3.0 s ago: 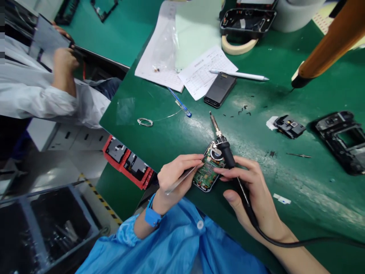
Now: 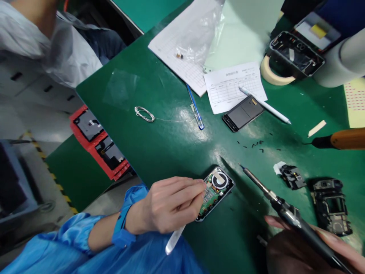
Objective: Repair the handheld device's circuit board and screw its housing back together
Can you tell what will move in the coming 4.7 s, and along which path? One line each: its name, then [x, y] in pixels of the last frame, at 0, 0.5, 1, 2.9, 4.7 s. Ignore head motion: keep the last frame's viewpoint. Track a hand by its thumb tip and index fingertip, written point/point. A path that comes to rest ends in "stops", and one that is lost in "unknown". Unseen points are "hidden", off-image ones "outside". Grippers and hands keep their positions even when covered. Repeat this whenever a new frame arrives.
black-handled soldering iron: [295, 221] [284, 216] [277, 212] hidden hidden
metal tweezers: [180, 231] [184, 230] [183, 232] [187, 230] [178, 220]
left hand: [199, 196]/[202, 200] [200, 194]/[199, 203] [200, 194]/[198, 203] [200, 193]/[196, 205] [192, 195]/[200, 194]
right hand: [328, 273]/[298, 222] [305, 222]/[290, 216] [295, 208]/[288, 213] unknown

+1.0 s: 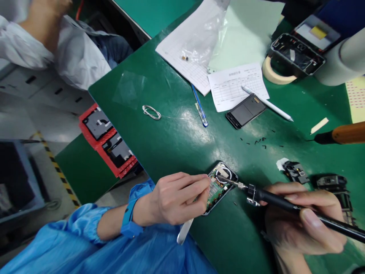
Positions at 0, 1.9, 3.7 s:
metal tweezers: [189, 223] [192, 221] [183, 212]
left hand: [204, 187]/[203, 197] [204, 187]/[201, 199] [197, 189]/[204, 188]

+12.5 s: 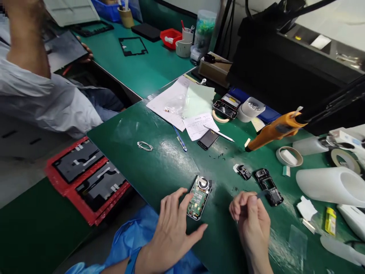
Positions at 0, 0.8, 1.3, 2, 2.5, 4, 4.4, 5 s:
metal tweezers: [259, 196] [232, 192] [230, 183] [229, 183] [230, 185] stops
open handheld device with green circuit board: [198, 198] [197, 177] [210, 161] [209, 160] [211, 162] stops
left hand: [197, 212]/[193, 195] [197, 174]/[198, 151] [226, 168]/[217, 153] [225, 168]/[216, 154] [228, 165]/[219, 153] [231, 166]/[221, 155] [232, 168]/[220, 156] [227, 172]/[219, 154]
right hand: [250, 192]/[238, 206] [218, 193]/[209, 191] [219, 174]/[214, 173] [216, 173]/[211, 175] [218, 174]/[213, 177] [217, 177]/[215, 180] stops

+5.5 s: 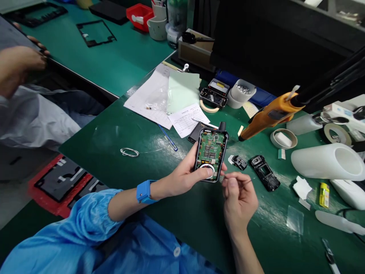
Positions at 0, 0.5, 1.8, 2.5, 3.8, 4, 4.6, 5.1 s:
metal tweezers: [240, 181] [242, 186] [289, 215] [264, 202] [282, 220] [280, 219] [244, 217] [237, 213]
open handheld device with green circuit board: [210, 155] [218, 167] [219, 168] [222, 172] [232, 193] [232, 192] [228, 188] [228, 189]
left hand: [219, 170]/[219, 151] [222, 183]/[224, 156] [221, 183]/[222, 151] [218, 189]/[226, 157] [217, 199]/[244, 180] [215, 195]/[243, 177] [215, 189]/[238, 171] [217, 190]/[235, 168]
right hand: [230, 174]/[224, 177] [225, 175]/[228, 168] [335, 217]/[259, 205] [248, 198]/[245, 190] [261, 212]/[252, 204] [252, 205]/[246, 200] [224, 203]/[219, 198] [218, 197]/[215, 192]

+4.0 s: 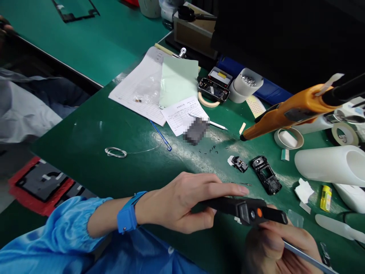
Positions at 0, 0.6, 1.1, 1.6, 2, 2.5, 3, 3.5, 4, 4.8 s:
metal tweezers: [294, 250] [247, 242] [239, 237] [231, 232] [234, 234] [265, 243] [240, 242] [245, 243] [241, 243] [248, 244]
open handheld device with green circuit board: [234, 209] [229, 200] [228, 201] [226, 196] [221, 185] [215, 175] [214, 173] [213, 172] [212, 172] [210, 173]
left hand: [212, 209]/[249, 193] [212, 199]/[242, 181] [215, 201]/[238, 177] [215, 200]/[234, 173] [213, 193]/[227, 165] [218, 183]/[223, 178] [220, 178]/[222, 175] [221, 180]/[223, 172] [222, 179]/[222, 172] [216, 180]/[216, 170]
right hand: [257, 226]/[250, 218] [223, 220]/[218, 212] [217, 213]/[213, 206] [216, 209]/[212, 205] [214, 207]/[211, 209] [253, 238]/[245, 222] [224, 215]/[218, 207] [227, 218]/[220, 210] [222, 216]/[218, 208] [241, 238]/[234, 221]

